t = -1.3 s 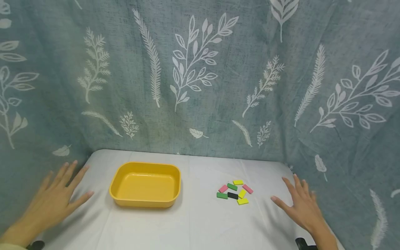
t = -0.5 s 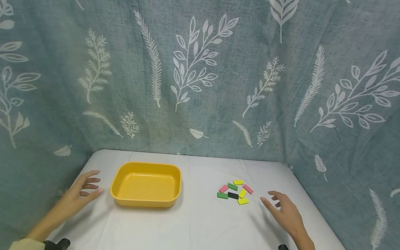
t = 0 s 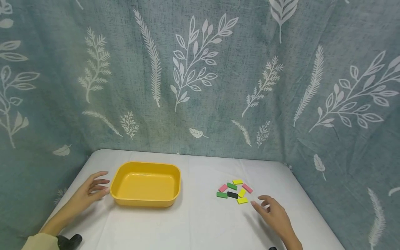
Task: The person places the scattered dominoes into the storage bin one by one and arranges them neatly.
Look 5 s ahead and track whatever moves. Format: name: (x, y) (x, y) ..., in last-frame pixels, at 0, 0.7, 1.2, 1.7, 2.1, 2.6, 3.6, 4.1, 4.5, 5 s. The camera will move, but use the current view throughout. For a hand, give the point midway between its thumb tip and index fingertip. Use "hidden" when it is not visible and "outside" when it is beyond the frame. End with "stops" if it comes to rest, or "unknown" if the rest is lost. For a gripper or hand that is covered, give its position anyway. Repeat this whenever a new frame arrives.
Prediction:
yellow domino: (242, 201) (242, 201) (242, 201) (242, 201) (242, 201) (243, 200) (241, 195) (232, 190) (224, 187) (211, 183)
left hand: (117, 177) (124, 179) stops
right hand: (257, 198) (251, 199) (250, 200) (249, 200) (248, 201) (248, 201) (244, 193) (236, 190) (228, 186) (216, 182)

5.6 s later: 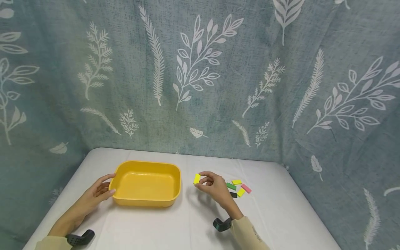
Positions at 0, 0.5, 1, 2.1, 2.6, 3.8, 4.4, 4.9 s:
yellow domino: (197, 179) (181, 175) (163, 171) (136, 170) (134, 168) (130, 174) (129, 179) (129, 179)
right hand: (201, 178) (186, 174) (169, 171) (143, 170) (141, 167) (137, 173) (138, 178) (137, 178)

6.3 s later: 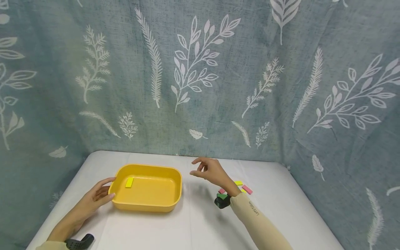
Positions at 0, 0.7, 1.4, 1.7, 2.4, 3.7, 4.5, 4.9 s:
pink domino: (247, 190) (247, 190) (247, 190) (248, 189) (248, 190) (245, 187) (228, 181) (218, 178)
right hand: (196, 168) (228, 180) (248, 188) (250, 189) (252, 193) (250, 186) (233, 181) (223, 178)

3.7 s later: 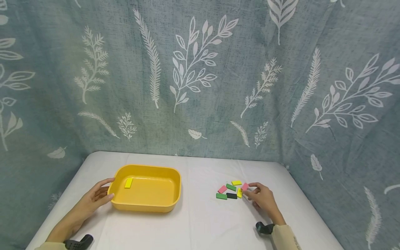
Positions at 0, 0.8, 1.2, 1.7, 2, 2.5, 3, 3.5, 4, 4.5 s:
pink domino: (244, 187) (227, 180) (217, 178) (203, 176) (192, 175) (177, 175) (161, 175) (148, 179) (138, 181) (135, 182)
right hand: (249, 186) (232, 180) (222, 178) (208, 176) (199, 176) (184, 174) (169, 176) (157, 179) (147, 181) (143, 181)

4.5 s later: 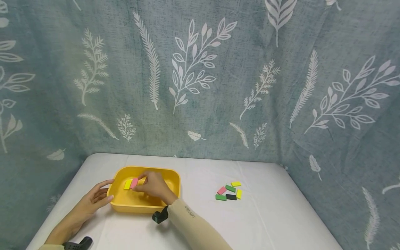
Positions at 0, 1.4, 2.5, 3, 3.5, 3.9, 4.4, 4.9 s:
right hand: (143, 183) (141, 183) (160, 173) (187, 170) (217, 175) (234, 184) (241, 191) (244, 192)

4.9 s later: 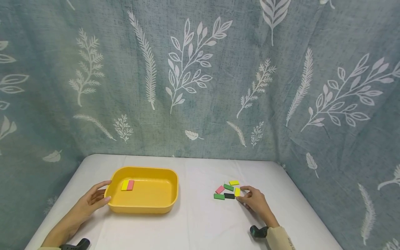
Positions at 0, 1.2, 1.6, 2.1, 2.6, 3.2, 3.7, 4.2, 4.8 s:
yellow domino: (238, 192) (238, 191) (236, 189) (231, 185) (226, 184) (216, 179) (205, 177) (193, 176) (175, 176)
right hand: (242, 191) (242, 190) (240, 188) (236, 185) (230, 183) (220, 179) (210, 177) (197, 176) (181, 175)

